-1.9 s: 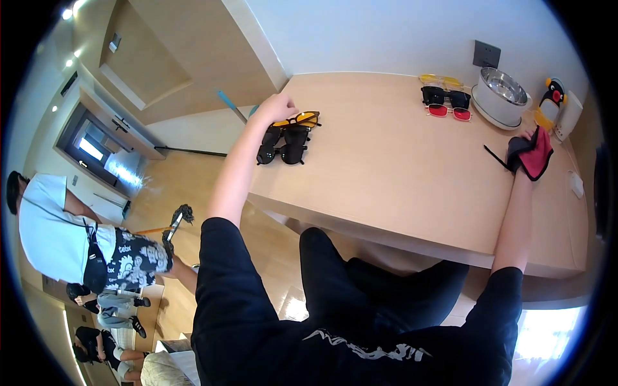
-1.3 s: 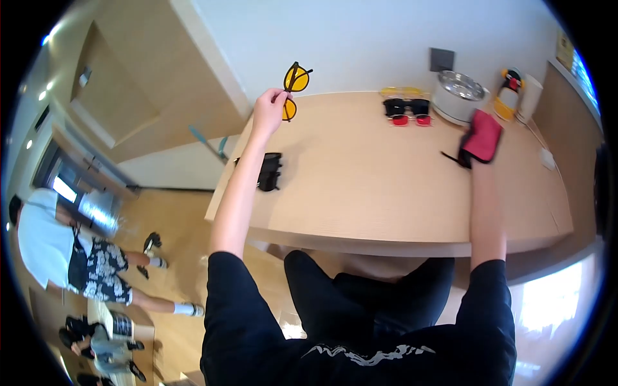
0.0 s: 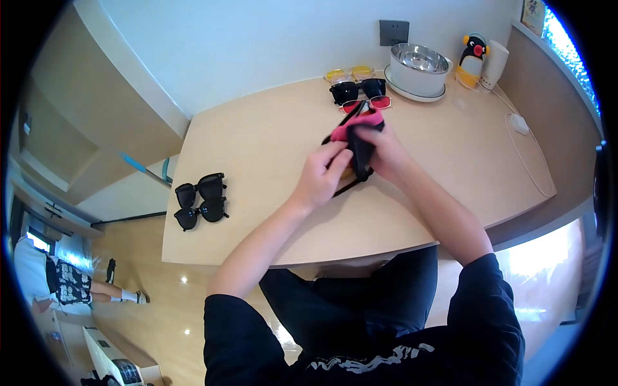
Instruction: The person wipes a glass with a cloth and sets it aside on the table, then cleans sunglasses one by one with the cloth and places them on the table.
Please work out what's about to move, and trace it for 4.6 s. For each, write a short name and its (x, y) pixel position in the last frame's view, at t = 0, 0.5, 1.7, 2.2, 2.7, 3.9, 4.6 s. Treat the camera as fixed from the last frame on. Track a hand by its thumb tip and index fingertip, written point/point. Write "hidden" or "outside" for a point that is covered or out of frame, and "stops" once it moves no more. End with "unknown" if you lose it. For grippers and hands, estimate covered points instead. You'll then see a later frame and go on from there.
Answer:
black-framed sunglasses with orange lenses: (346, 144) (345, 143) (337, 136) (330, 131) (336, 133) (344, 137) (343, 136)
pink cloth with black trim: (359, 138) (355, 137) (354, 138) (365, 113) (382, 123) (369, 132) (370, 130)
left hand: (348, 152)/(351, 153) (345, 149)/(347, 159) (335, 138)/(348, 149) (325, 131)/(339, 140) (330, 136)/(338, 141) (338, 142)/(343, 147) (336, 136)/(345, 145)
right hand: (357, 121)/(347, 123) (355, 129)/(347, 127) (352, 116)/(347, 121) (400, 91)/(364, 92) (356, 120)/(357, 103) (357, 121)/(350, 114) (360, 114)/(353, 112)

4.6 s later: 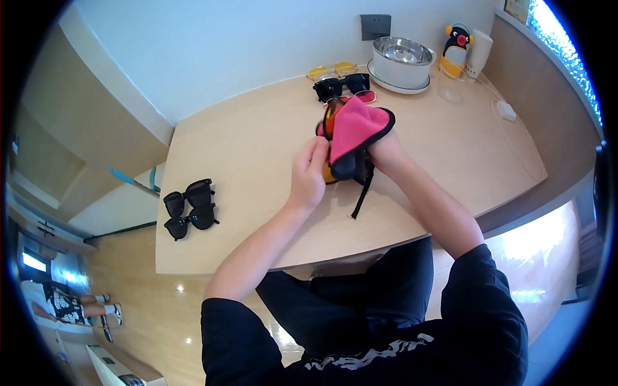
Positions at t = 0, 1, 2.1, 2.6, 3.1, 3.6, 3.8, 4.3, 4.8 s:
black-framed sunglasses with orange lenses: (329, 141) (310, 124) (289, 124) (307, 127) (304, 118) (306, 123) (311, 128) (303, 127) (328, 147)
pink cloth with black trim: (357, 133) (335, 155) (348, 142) (345, 143) (347, 138) (340, 151) (343, 151) (379, 121) (369, 123)
left hand: (322, 141)/(332, 149) (306, 131)/(320, 125) (272, 121)/(296, 124) (309, 132)/(326, 130) (305, 126)/(319, 118) (296, 126)/(313, 130) (299, 128)/(317, 139) (292, 125)/(308, 135) (319, 139)/(328, 158)
right hand: (346, 117)/(339, 114) (319, 160)/(313, 145) (329, 149)/(333, 130) (330, 142)/(329, 128) (341, 121)/(335, 122) (322, 127)/(313, 129) (329, 126)/(322, 128) (387, 92)/(379, 89) (351, 124)/(349, 115)

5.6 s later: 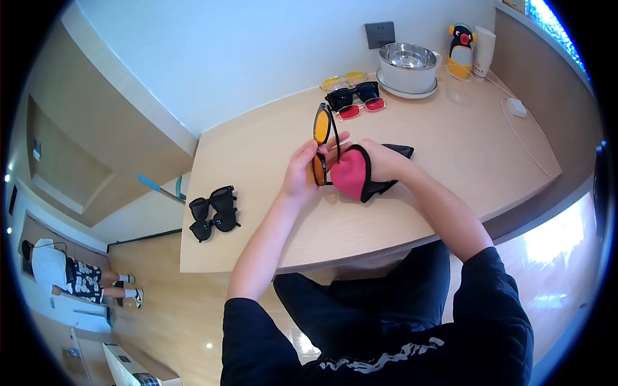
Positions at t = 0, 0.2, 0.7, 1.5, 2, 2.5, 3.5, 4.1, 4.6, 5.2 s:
black-framed sunglasses with orange lenses: (322, 147) (292, 139) (289, 138) (340, 146) (384, 109) (372, 110) stops
black sunglasses: (211, 203) (211, 203) (211, 203) (211, 203) (211, 203) (211, 203) (214, 133) (272, 128) (252, 128) (262, 174)
pink cloth with black trim: (359, 171) (375, 129) (355, 153) (438, 118) (448, 124) (446, 127) (420, 108) (341, 125) (310, 158) (331, 168)
left hand: (313, 141)/(323, 155) (283, 132)/(294, 140) (281, 133)/(294, 132) (339, 140)/(339, 138) (377, 110)/(373, 104) (258, 143)/(260, 136) (211, 138)/(214, 134) (258, 125)/(268, 125) (247, 132)/(258, 124) (254, 172)/(278, 167)
right hand: (351, 176)/(347, 165) (368, 116)/(370, 106) (348, 128)/(339, 141) (448, 84)/(444, 86) (458, 100)/(452, 99) (454, 99)/(446, 98) (424, 86)/(405, 83) (342, 93)/(334, 94) (302, 138)/(292, 144) (323, 139)/(313, 150)

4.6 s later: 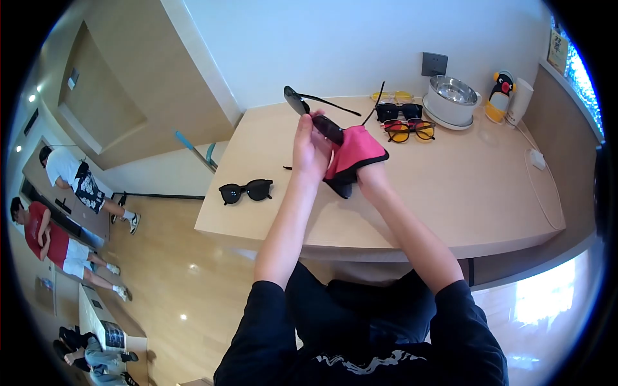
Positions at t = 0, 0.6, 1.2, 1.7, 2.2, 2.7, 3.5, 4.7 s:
black sunglasses: (312, 114) (317, 155) (328, 165) (374, 169) (391, 159) (408, 174) (434, 197) (394, 172)
pink cloth with black trim: (355, 154) (373, 168) (380, 189) (420, 187) (463, 155) (427, 157) (456, 211) (466, 221)
left hand: (304, 116)/(316, 113) (308, 151)/(331, 153) (317, 163)/(337, 164) (358, 168)/(380, 171) (376, 154)/(392, 167) (399, 166)/(409, 186) (425, 186)/(428, 213) (389, 164)/(397, 173)
right hand: (353, 136)/(343, 139) (372, 142)/(361, 148) (381, 164)/(373, 168) (404, 174)/(405, 167) (478, 132)/(462, 125) (419, 136)/(410, 141) (449, 199)/(441, 187) (474, 203)/(463, 202)

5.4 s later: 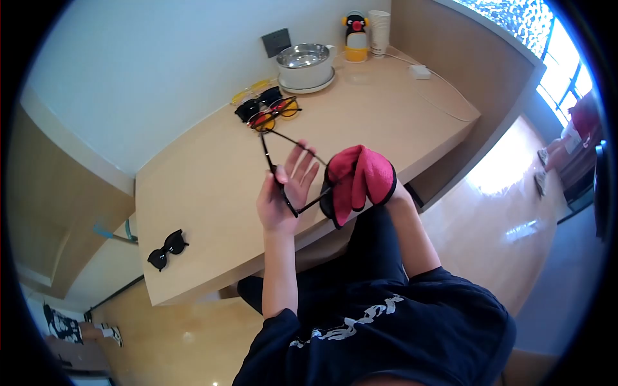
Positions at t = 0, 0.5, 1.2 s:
black sunglasses: (276, 176) (314, 161) (289, 119)
pink cloth with black trim: (358, 180) (349, 177) (391, 158)
left hand: (267, 170)/(282, 183) (303, 159)/(315, 160) (289, 117)/(284, 108)
right hand: (359, 164)/(351, 163) (335, 172)/(330, 161) (390, 142)/(390, 140)

